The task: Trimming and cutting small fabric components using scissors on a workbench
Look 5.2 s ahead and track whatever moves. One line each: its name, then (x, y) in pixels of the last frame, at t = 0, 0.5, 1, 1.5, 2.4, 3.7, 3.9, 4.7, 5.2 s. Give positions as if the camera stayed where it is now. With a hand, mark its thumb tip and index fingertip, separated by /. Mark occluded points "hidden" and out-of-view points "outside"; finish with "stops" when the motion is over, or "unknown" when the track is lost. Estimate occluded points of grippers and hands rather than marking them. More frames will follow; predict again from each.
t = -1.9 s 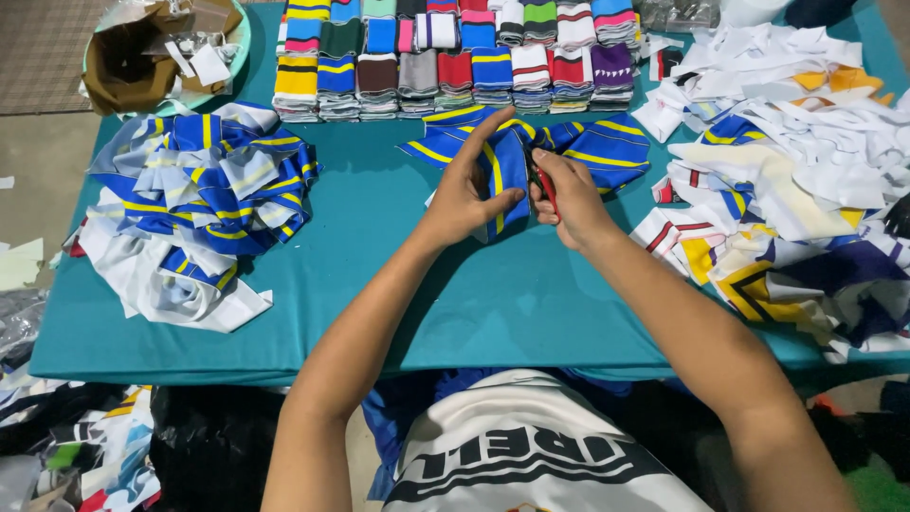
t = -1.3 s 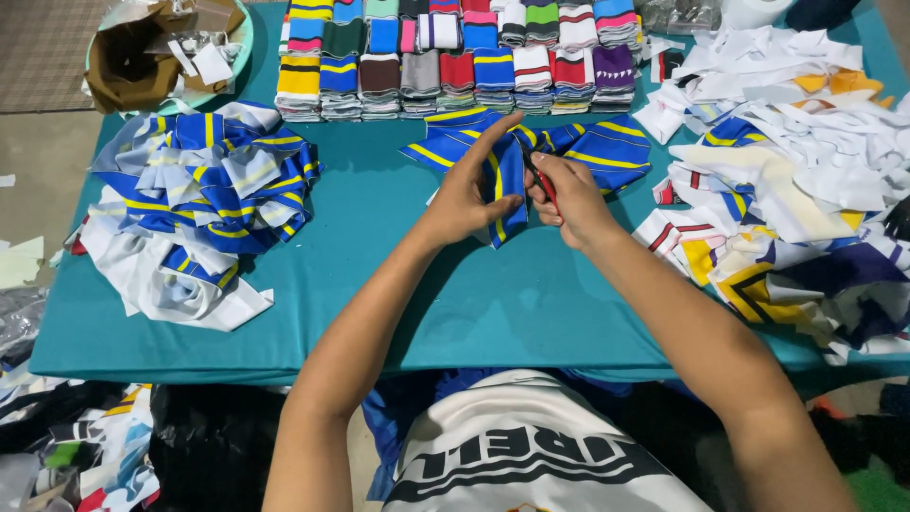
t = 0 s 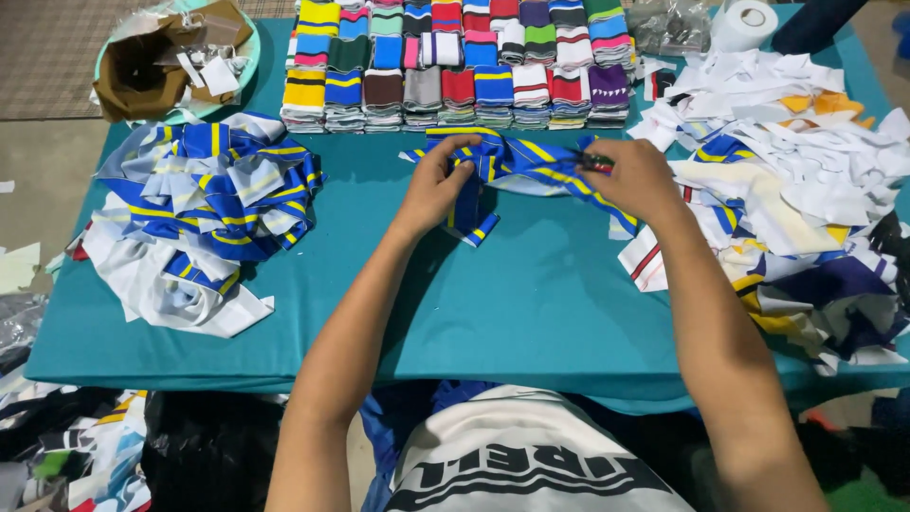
red-handled thread snips: (593, 162) (605, 138) (517, 194) (518, 189) (523, 188) (533, 185) (530, 183) (564, 171) (597, 150)
blue fabric piece with yellow stripes: (529, 168) (539, 164) (550, 166) (547, 166) (552, 167) (553, 166) (555, 167) (539, 161) (535, 167)
left hand: (467, 161)/(480, 135) (484, 170)/(477, 123) (501, 172)/(477, 110) (509, 184)/(480, 113) (520, 188)/(484, 111) (527, 207)/(507, 115) (529, 211)/(514, 117) (474, 143)/(474, 112) (466, 178)/(466, 125)
right hand: (585, 170)/(582, 160) (587, 136)/(599, 125) (525, 175)/(507, 207) (523, 171)/(514, 209) (524, 168)/(522, 205) (533, 159)/(526, 200) (530, 161)/(525, 202) (536, 164)/(547, 176) (585, 158)/(584, 150)

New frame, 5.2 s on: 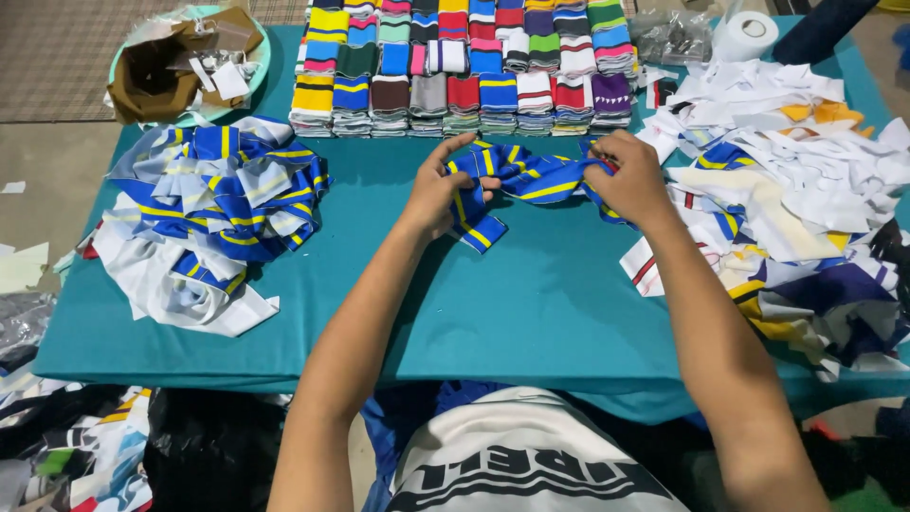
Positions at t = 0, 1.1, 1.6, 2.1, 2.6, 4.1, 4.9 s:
red-handled thread snips: (603, 161) (587, 179) (582, 184) (598, 166) (605, 154) (512, 209) (515, 201)
blue fabric piece with yellow stripes: (540, 176) (538, 195) (537, 197) (541, 187) (527, 145) (546, 170) (553, 170)
left hand: (472, 186)/(473, 134) (477, 184)/(499, 171) (477, 182)/(498, 170) (476, 173)/(492, 148) (446, 128)/(446, 90) (481, 177)/(460, 117) (506, 195)/(475, 126)
right hand: (591, 168)/(590, 160) (575, 186)/(573, 175) (569, 201)/(572, 182) (592, 174)/(588, 163) (587, 163)/(581, 146) (515, 187)/(499, 215) (517, 182)/(509, 216)

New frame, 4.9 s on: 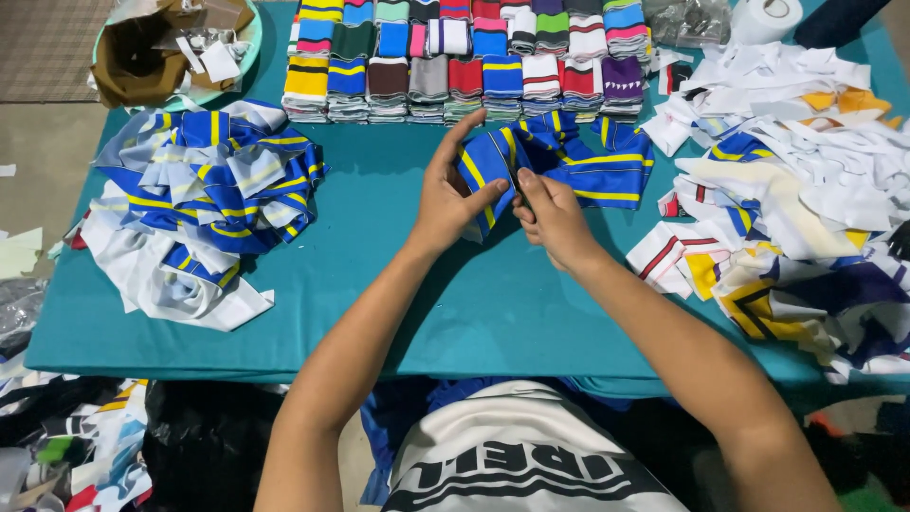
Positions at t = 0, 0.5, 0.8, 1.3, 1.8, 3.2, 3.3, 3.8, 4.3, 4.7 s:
red-handled thread snips: (519, 189) (524, 189) (522, 187) (528, 188) (558, 172) (581, 163) (571, 164) (546, 179) (583, 142) (552, 167)
blue fabric piece with yellow stripes: (560, 156) (562, 156) (563, 156) (565, 156) (546, 152) (549, 171) (546, 177) (556, 165) (543, 159) (554, 167)
left hand: (510, 183)/(478, 109) (517, 196)/(490, 117) (519, 195)/(492, 114) (526, 207)/(503, 118) (478, 152)/(480, 124) (478, 169)/(488, 146) (476, 168)/(486, 147) (491, 177)/(497, 139) (498, 188)/(462, 99) (491, 185)/(469, 128)
right hand: (521, 169)/(513, 205) (526, 167)/(520, 198) (525, 166)/(518, 198) (529, 162)/(525, 199) (528, 164)/(539, 176) (568, 170)/(576, 134) (571, 176)/(565, 153) (559, 187)/(547, 166) (591, 151)/(589, 136) (560, 175)/(549, 160)

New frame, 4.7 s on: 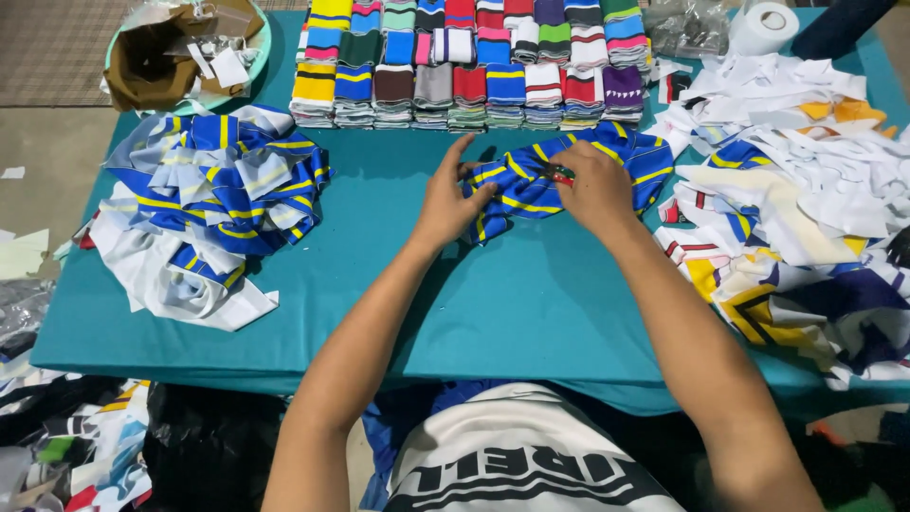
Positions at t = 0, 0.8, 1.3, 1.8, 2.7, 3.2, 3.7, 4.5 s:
red-handled thread snips: (556, 174) (563, 172) (578, 158) (549, 188) (551, 187) (517, 192) (527, 202) (523, 195)
blue fabric piece with yellow stripes: (557, 174) (553, 175) (550, 175) (568, 166) (572, 164) (577, 168) stops
left hand: (495, 190)/(474, 134) (478, 168)/(500, 141) (499, 179)/(501, 150) (489, 172)/(497, 142) (506, 189)/(498, 144) (490, 174)/(487, 130) (517, 191)/(497, 129) (516, 192)/(494, 129)
right hand: (564, 181)/(552, 166) (564, 180)/(558, 162) (562, 157)/(566, 139) (527, 179)/(532, 215) (539, 184)/(535, 184) (526, 177)/(525, 228) (528, 182)/(519, 209) (527, 181)/(522, 215)

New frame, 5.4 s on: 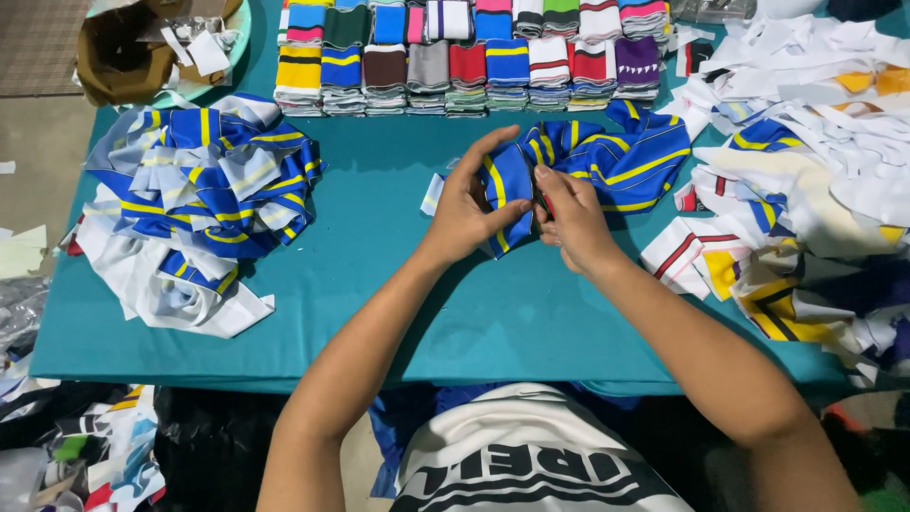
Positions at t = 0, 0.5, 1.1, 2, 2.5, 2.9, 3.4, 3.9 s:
red-handled thread snips: (542, 196) (534, 186) (530, 186) (534, 187) (541, 191) (546, 192) (549, 170) (621, 123)
blue fabric piece with yellow stripes: (597, 159) (596, 161) (596, 161) (598, 160) (602, 160) (603, 159) (602, 157) (558, 150)
left hand: (532, 205)/(509, 124) (512, 176)/(502, 128) (521, 186)/(500, 127) (530, 194)/(503, 124) (537, 204)/(507, 124) (541, 211)/(514, 126) (519, 176)/(499, 123) (459, 154)/(469, 117)
right hand: (536, 166)/(532, 203) (535, 168)/(525, 203) (532, 165)/(529, 211) (533, 163)/(524, 198) (536, 161)/(536, 199) (541, 152)/(539, 193) (555, 149)/(534, 176) (622, 141)/(624, 115)

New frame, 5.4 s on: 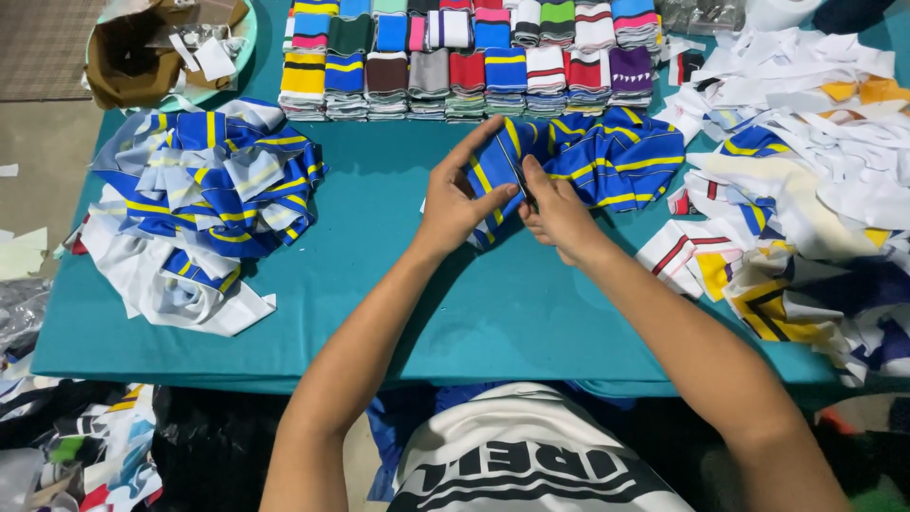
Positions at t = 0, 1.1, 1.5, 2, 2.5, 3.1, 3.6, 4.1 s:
red-handled thread snips: (525, 188) (528, 188) (532, 183) (538, 181) (539, 178) (574, 157) (657, 108) hidden
blue fabric piece with yellow stripes: (590, 159) (595, 160) (599, 158) (602, 158) (603, 158) (589, 159) (604, 150) (625, 149)
narrow blue and yellow fabric strip: hidden hidden hidden hidden hidden (485, 214) (479, 209) (486, 190)
left hand: (521, 186)/(497, 113) (530, 198)/(504, 116) (534, 205)/(513, 123) (542, 216)/(520, 126) (543, 220)/(524, 126) (492, 164)/(462, 101) (486, 200)/(477, 181) (483, 151)/(504, 161)
right hand: (526, 158)/(518, 216) (523, 154)/(525, 213) (528, 153)/(530, 205) (514, 133)/(515, 174) (525, 134)/(518, 189) (540, 151)/(562, 167) (649, 126)/(657, 129) (544, 165)/(553, 126)

